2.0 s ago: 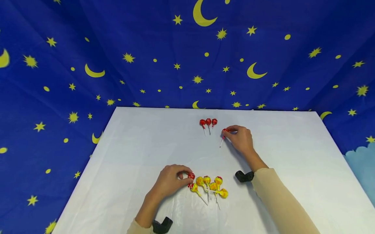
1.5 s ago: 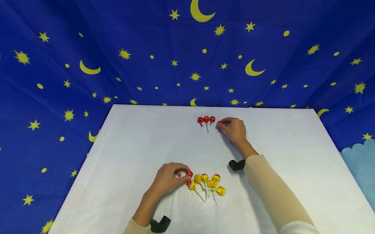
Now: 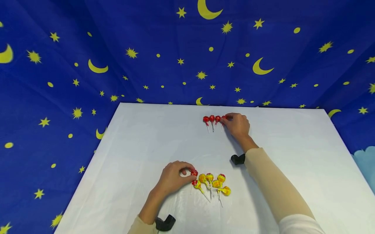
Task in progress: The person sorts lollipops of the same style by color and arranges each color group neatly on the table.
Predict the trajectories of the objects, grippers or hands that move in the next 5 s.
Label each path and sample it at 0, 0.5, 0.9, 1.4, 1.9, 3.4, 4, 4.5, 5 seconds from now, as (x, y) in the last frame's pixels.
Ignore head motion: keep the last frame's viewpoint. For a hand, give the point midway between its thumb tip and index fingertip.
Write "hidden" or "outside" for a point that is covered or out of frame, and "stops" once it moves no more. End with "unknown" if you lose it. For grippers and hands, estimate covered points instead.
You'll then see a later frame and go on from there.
right hand: (222, 118) (224, 117) (228, 115) (229, 120) (227, 129) (228, 164) (224, 175) (224, 185) (225, 191)

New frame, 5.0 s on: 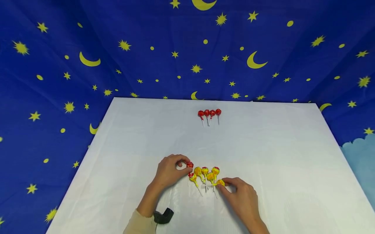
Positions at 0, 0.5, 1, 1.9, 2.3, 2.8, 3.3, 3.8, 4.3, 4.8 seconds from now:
red lollipop: (190, 165) (191, 161) (192, 149) (195, 124) (193, 119) (196, 115) stops
left hand: (189, 167) (191, 161) (192, 149) (193, 123) (193, 119) (194, 114) (195, 112) (192, 109) (183, 117) (180, 137)

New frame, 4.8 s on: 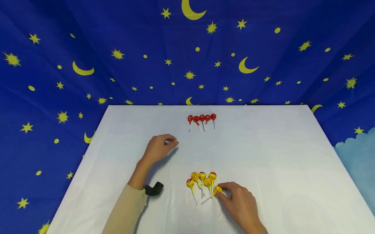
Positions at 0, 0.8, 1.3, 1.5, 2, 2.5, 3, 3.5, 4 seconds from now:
yellow lollipop: (217, 190) (217, 190) (217, 190) (217, 190) (219, 186) (217, 165) (212, 152) (210, 142) (205, 138)
left hand: (175, 142) (186, 184) (190, 185) stops
right hand: (216, 191) (216, 191) (216, 191) (215, 192) (219, 185) (217, 165) (212, 152) (209, 141) (206, 136)

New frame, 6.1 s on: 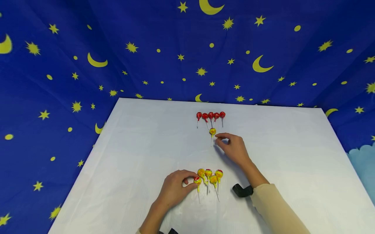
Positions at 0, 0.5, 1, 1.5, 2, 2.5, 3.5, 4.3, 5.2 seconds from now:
yellow lollipop: (197, 181) (198, 181) (198, 181) (198, 181) (198, 180) (198, 180) (201, 158) (206, 139) (207, 131)
left hand: (196, 182) (197, 182) (197, 182) (197, 182) (197, 181) (197, 181) (199, 158) (204, 138) (207, 130)
right hand: (214, 138) (217, 146) (222, 160) (219, 175) stops

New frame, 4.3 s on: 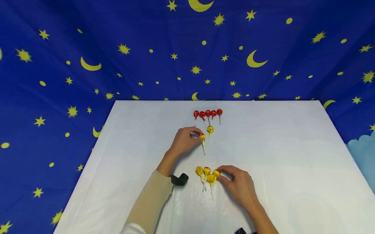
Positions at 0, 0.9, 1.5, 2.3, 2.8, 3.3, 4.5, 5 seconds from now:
yellow lollipop: (203, 137) (204, 129) stops
left hand: (201, 137) (204, 128) (203, 126) (198, 139) (197, 151) (198, 166) (197, 170) (197, 171)

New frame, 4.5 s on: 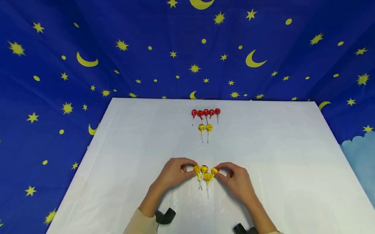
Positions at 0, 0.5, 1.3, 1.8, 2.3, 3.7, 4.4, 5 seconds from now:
yellow lollipop: (214, 172) (217, 167) (219, 155) (219, 146) (217, 139) (216, 128) stops
right hand: (215, 172) (217, 168) (221, 155) (221, 146) (218, 138) (216, 126) (217, 124) (219, 130)

